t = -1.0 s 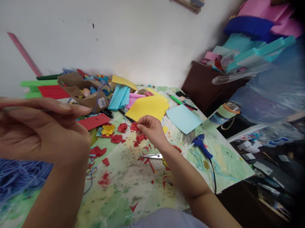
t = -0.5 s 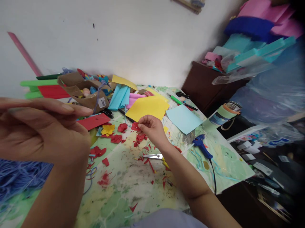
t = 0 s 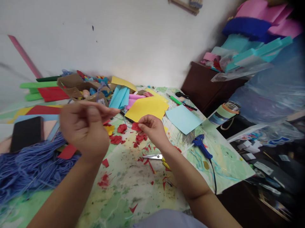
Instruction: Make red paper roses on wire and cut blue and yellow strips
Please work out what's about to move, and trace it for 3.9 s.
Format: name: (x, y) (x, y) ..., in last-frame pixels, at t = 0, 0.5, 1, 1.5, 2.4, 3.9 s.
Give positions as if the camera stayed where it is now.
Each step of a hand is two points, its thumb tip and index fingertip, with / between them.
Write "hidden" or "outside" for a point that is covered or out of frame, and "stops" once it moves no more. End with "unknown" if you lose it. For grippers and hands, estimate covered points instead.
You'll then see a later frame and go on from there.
thin wire stem: (128, 117) (143, 117) (136, 121) (126, 117) (134, 124) (136, 128)
red paper flower: (136, 127) (142, 122) (131, 113) (104, 102) (126, 116) (133, 123)
right hand: (138, 125)/(140, 123) (145, 119)/(146, 119) (141, 121)/(141, 126) (140, 124)/(137, 128) (139, 127)/(136, 133) (136, 129)/(137, 134)

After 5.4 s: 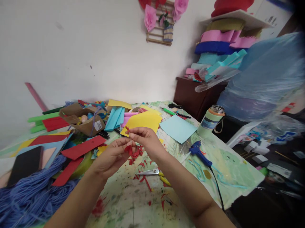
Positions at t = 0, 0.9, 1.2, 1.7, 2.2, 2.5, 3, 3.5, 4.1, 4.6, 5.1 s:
thin wire stem: (131, 139) (132, 142) (128, 142) (129, 146) (130, 152) (129, 150) (130, 148) (132, 149) (122, 142) (109, 137) (103, 137)
red paper flower: (134, 151) (135, 155) (132, 163) (136, 171) (138, 178) (135, 177) (138, 175) (142, 174) (132, 168) (129, 155) (116, 147)
left hand: (136, 146)/(132, 147) (135, 143)/(134, 144) (127, 135)/(125, 135) (130, 137)/(129, 138) (131, 137)/(129, 140) (129, 136)/(127, 137) (129, 137)/(126, 136) (132, 138)/(128, 139) (117, 130)/(115, 131) (94, 123)/(92, 124) (91, 119)/(93, 123)
right hand: (128, 134)/(128, 133) (131, 136)/(131, 140) (126, 139)/(128, 145) (127, 138)/(129, 145) (141, 128)/(142, 132) (159, 118)/(158, 121) (127, 138)/(129, 143) (132, 140)/(132, 143) (139, 131)/(145, 137) (124, 145)/(137, 153) (110, 155)/(118, 162)

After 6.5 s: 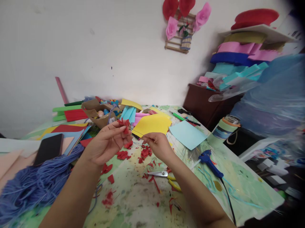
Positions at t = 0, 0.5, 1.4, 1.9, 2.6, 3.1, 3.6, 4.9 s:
thin wire stem: (137, 134) (139, 136) (131, 135) (146, 140) (146, 142) hidden hidden hidden
red paper flower: (125, 125) (130, 124) (128, 121) (148, 140) (149, 140) (147, 139) (148, 138) (145, 135)
left hand: (127, 128)/(125, 122) (128, 131)/(129, 122) (129, 125)/(126, 128) (145, 143)/(143, 146) (144, 143)/(143, 146) (145, 144)/(142, 146) (144, 140)/(143, 143) unknown
right hand: (144, 139)/(140, 141) (145, 139)/(143, 144) (132, 150)/(135, 152) (148, 135)/(150, 140) (149, 132)/(151, 140) (148, 136)/(152, 143) (148, 133)/(151, 141) (151, 143)/(148, 145)

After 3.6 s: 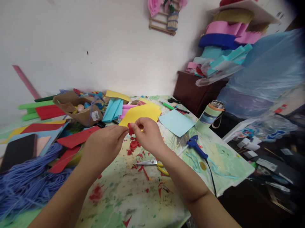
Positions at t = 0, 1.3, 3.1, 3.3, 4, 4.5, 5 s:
thin wire stem: hidden hidden hidden hidden (106, 125) (99, 169) (145, 117)
red paper flower: (131, 129) (121, 125) (118, 135) (121, 135) (93, 117) (71, 104) (144, 94)
right hand: (130, 123)/(134, 132) (129, 134)/(126, 136) (116, 140)/(118, 124) (116, 142)/(116, 129) (124, 125)/(125, 132) (91, 174)/(100, 176) (136, 134)/(138, 139)

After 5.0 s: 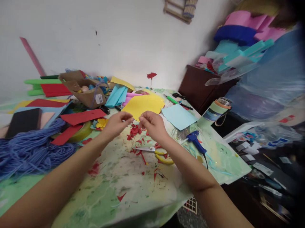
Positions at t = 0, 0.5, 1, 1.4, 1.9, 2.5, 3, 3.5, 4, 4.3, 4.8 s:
thin wire stem: (149, 101) (161, 96) (165, 98) (164, 96) (165, 97) (165, 97) (159, 97) (155, 105) (157, 106) (157, 102) (167, 98)
red paper flower: (152, 75) (176, 69) (194, 64) (187, 62) (192, 62) (191, 62) (175, 69) (167, 86) (169, 91) (170, 81) (178, 80)
red paper petal cutout: hidden hidden hidden hidden hidden (133, 128) (137, 123) (139, 118) (136, 116) (138, 111) (148, 111)
left hand: (136, 119)/(133, 118) (134, 128)/(133, 130) (135, 127)/(133, 128) (136, 126)/(134, 127) (135, 126)/(133, 126) (136, 126)/(134, 126) (138, 123)/(134, 122) (141, 115)/(138, 117) (143, 121)/(138, 117) (139, 118)/(137, 114) (143, 121)/(137, 107)
right hand: (139, 117)/(140, 123) (151, 108)/(151, 112) (156, 105)/(156, 109) (154, 107)/(152, 112) (153, 108)/(152, 113) (152, 109)/(151, 114) (147, 111)/(147, 117) (141, 115)/(142, 120) (148, 109)/(144, 112) (136, 121)/(132, 121) (143, 113)/(142, 114)

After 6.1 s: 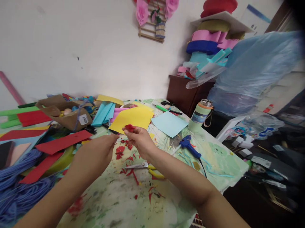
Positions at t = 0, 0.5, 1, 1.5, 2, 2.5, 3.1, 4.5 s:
thin wire stem: (118, 136) (22, 196) (17, 201) (28, 196) stops
red paper petal cutout: (129, 128) (123, 139) (120, 134) (123, 134) (124, 136) (122, 132) stops
left hand: (113, 143)/(118, 141) (106, 151)/(110, 153) (100, 150)/(105, 151) (101, 151)/(107, 152) (100, 152)/(108, 150) (105, 148)/(109, 149) stops
right hand: (122, 130)/(124, 129) (123, 133)/(125, 135) (123, 132)/(126, 136) stops

